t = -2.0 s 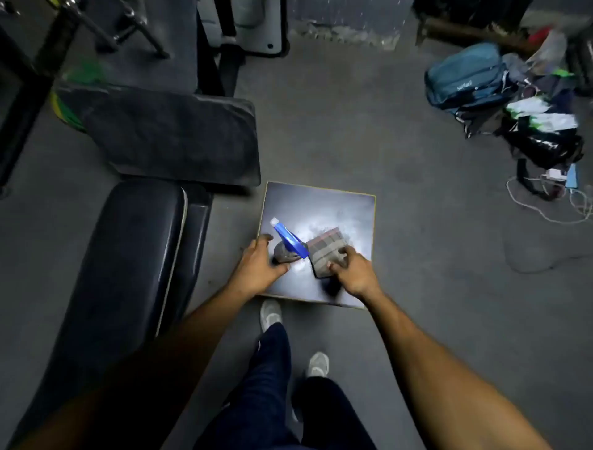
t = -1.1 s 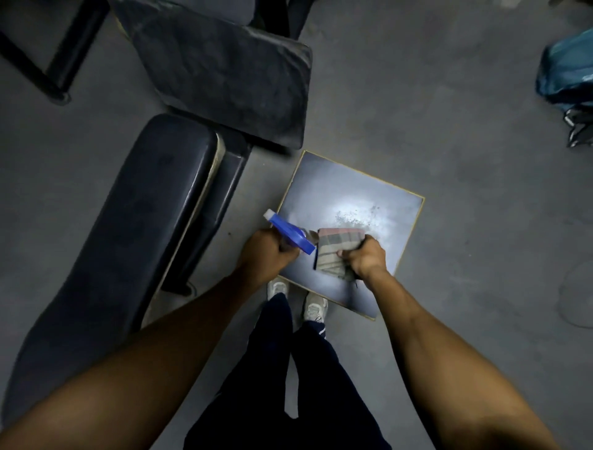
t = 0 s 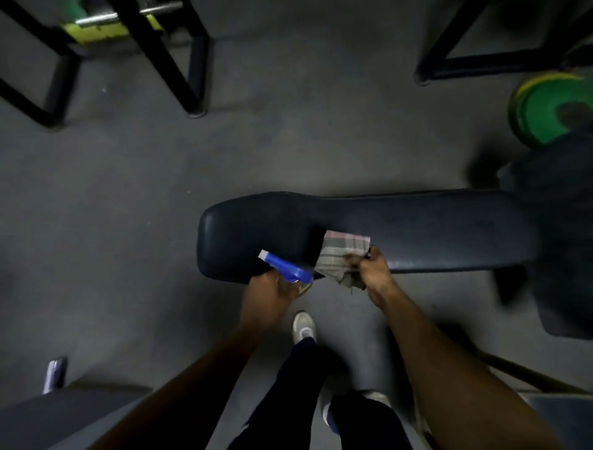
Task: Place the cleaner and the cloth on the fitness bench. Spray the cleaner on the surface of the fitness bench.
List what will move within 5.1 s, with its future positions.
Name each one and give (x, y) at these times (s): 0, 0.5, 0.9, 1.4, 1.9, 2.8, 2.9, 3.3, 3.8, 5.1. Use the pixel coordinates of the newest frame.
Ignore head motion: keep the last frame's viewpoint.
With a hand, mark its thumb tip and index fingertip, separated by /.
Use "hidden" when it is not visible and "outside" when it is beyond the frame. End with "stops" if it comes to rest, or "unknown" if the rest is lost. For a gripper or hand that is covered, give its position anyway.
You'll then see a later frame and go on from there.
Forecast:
spray bottle with blue nozzle: (293, 276) (235, 264) (249, 255) (382, 255) (512, 286) (486, 261) (480, 259) (485, 266) (477, 260) (464, 266)
folded plaid cloth: (342, 257) (264, 234) stops
left hand: (303, 283)/(290, 284) (243, 269)/(238, 261) (253, 265)/(251, 256) (381, 274)/(372, 263) (499, 302)/(504, 285) (447, 229)/(459, 207) (441, 236)/(457, 209) (437, 240)/(456, 209) stops
right hand: (347, 263)/(348, 252) (276, 236)/(280, 226) (297, 244)/(299, 229) (365, 255)/(366, 216) (516, 243)/(523, 244) (512, 234)/(502, 243) (501, 236)/(492, 243) (510, 248)/(504, 251) (503, 240)/(498, 242) (486, 241)/(476, 251)

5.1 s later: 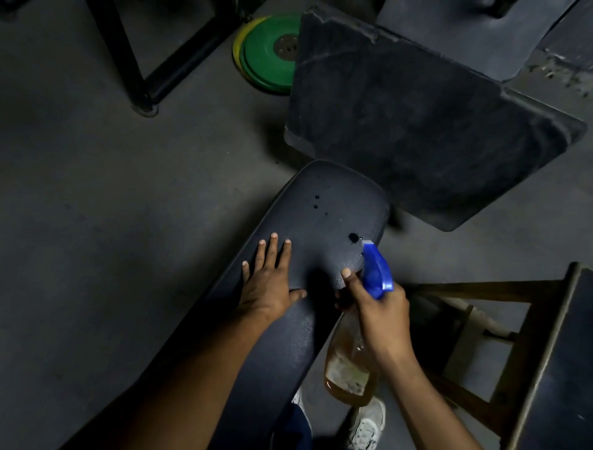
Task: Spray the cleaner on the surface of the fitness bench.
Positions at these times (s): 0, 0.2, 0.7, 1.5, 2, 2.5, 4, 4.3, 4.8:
spray bottle with blue nozzle: (359, 329) (344, 338) (333, 388) outside outside outside outside outside outside
left hand: (304, 289)/(285, 237) (300, 290)/(284, 238) (287, 318)/(262, 268) (286, 403)/(246, 351) (268, 426)/(228, 370) outside/(209, 394) outside outside outside
right hand: (345, 270)/(350, 290) (325, 284)/(335, 303) (304, 338)/(316, 351) (333, 441)/outside outside outside outside outside outside

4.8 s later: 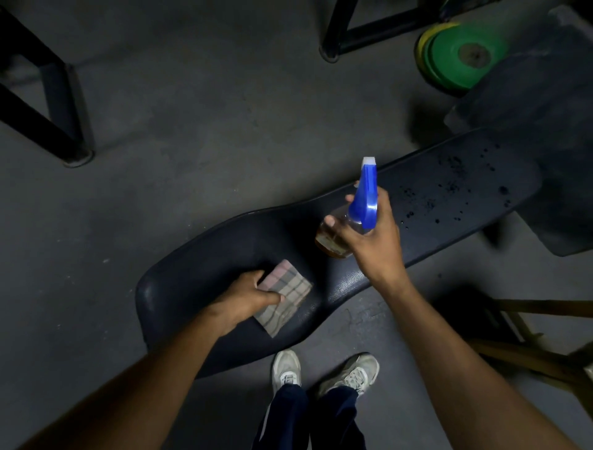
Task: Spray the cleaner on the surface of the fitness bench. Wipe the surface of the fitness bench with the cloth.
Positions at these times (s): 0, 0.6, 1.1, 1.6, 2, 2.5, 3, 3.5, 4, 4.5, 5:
folded plaid cloth: (282, 296) (379, 315) (482, 282) (531, 229) (522, 177) (503, 188) (497, 152) (523, 148) (520, 165) (473, 159) (472, 139)
left hand: (289, 299)/(272, 278) (373, 312)/(375, 298) (471, 271)/(463, 269) (520, 216)/(515, 225) (514, 159)/(491, 148) (482, 147)/(466, 133) (458, 142)/(438, 138) (456, 140)/(436, 140) (451, 134)/(435, 143) (448, 144)/(433, 142) (442, 142)/(431, 143)
right hand: (326, 220)/(354, 190) (390, 299)/(395, 290) (502, 283)/(506, 273) (547, 241)/(559, 227) (531, 190)/(568, 169) (496, 191)/(502, 175) (482, 154)/(487, 143) (510, 145)/(515, 138) (509, 170)/(507, 159) (466, 169)/(461, 152) (460, 146)/(461, 128)

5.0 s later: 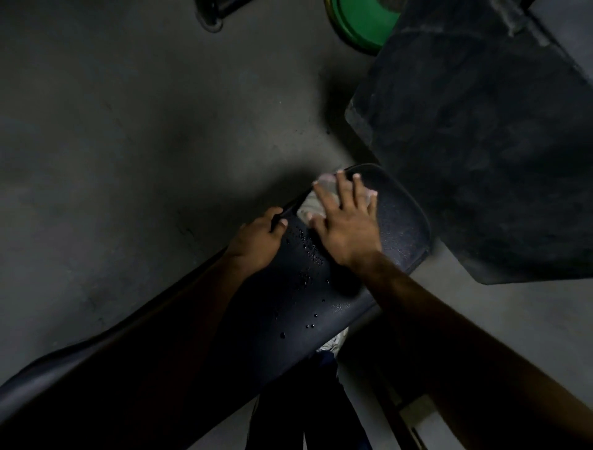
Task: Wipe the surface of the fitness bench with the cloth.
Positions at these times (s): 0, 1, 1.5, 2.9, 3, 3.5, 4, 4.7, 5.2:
folded plaid cloth: (332, 199) (332, 254) (277, 260) (288, 342) (299, 344) (247, 334) (274, 256) (233, 265) (250, 329)
left hand: (283, 219)/(280, 210) (257, 247)/(247, 236) (240, 255)/(234, 247) (240, 363)/(215, 333) (236, 369)/(211, 340) (227, 409)/(201, 371) (222, 411)/(192, 377) (224, 401)/(196, 372) (225, 425)/(192, 390)
right hand: (314, 216)/(318, 182) (313, 280)/(317, 239) (260, 285)/(262, 247) (267, 368)/(272, 323) (283, 369)/(285, 326) (233, 359)/(231, 320) (252, 272)/(262, 238) (214, 287)/(216, 251) (244, 355)/(226, 320)

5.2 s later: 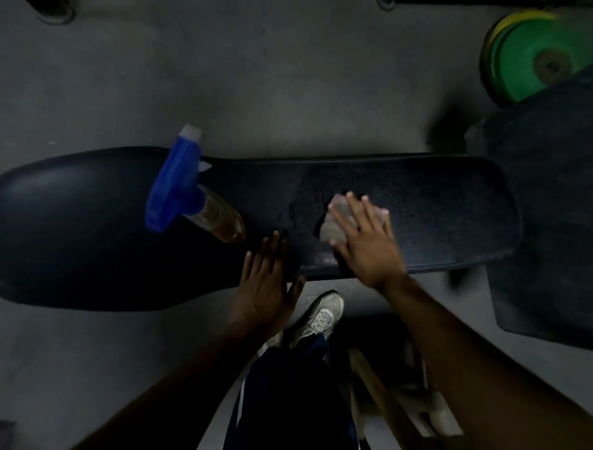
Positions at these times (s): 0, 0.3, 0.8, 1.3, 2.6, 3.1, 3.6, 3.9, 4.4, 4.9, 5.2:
folded plaid cloth: (350, 221) (314, 177) (335, 240) (329, 272) (299, 176) (422, 172) (331, 255) (367, 240) (343, 271) (406, 214) (406, 221)
left hand: (301, 275)/(280, 238) (290, 287)/(271, 251) (288, 294)/(267, 255) (289, 287)/(266, 250) (308, 263)/(287, 232) (313, 262)/(288, 231) (295, 288)/(274, 250) (285, 305)/(266, 266) (296, 311)/(278, 271) (331, 282)/(309, 241) (314, 290)/(294, 251)
right hand: (332, 238)/(333, 204) (296, 190)/(302, 161) (318, 261)/(320, 225) (322, 295)/(315, 255) (280, 197)/(282, 165) (400, 178)/(415, 157) (316, 285)/(315, 244) (350, 258)/(357, 226) (348, 294)/(322, 258) (379, 248)/(393, 204) (352, 258)/(365, 221)

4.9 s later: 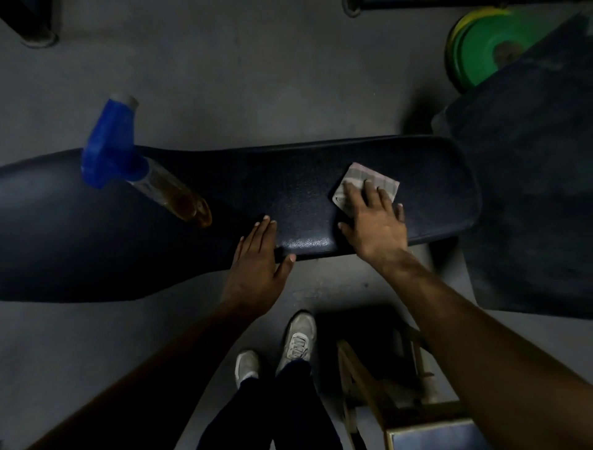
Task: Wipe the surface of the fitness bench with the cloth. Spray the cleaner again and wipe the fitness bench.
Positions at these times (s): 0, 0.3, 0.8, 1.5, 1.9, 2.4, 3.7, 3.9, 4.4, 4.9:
spray bottle with blue nozzle: (145, 174) (145, 174) (145, 174) (130, 189) (198, 319) (212, 358) (143, 314) (126, 323) (70, 310) (37, 336)
left hand: (291, 254)/(272, 219) (277, 264)/(258, 230) (195, 289)/(182, 245) (125, 289)/(122, 248) (147, 289)/(134, 249) (152, 289)/(133, 252) (96, 279)/(66, 246) (78, 280)/(46, 249) (35, 295)/outside (12, 307)/outside
right hand: (341, 223)/(351, 181) (313, 233)/(323, 197) (165, 216)/(207, 153) (92, 155)/(105, 128) (176, 283)/(178, 274) (187, 328)/(188, 333) (106, 289)/(113, 289) (83, 309)/(92, 304) (21, 296)/(34, 293) outside/(7, 326)

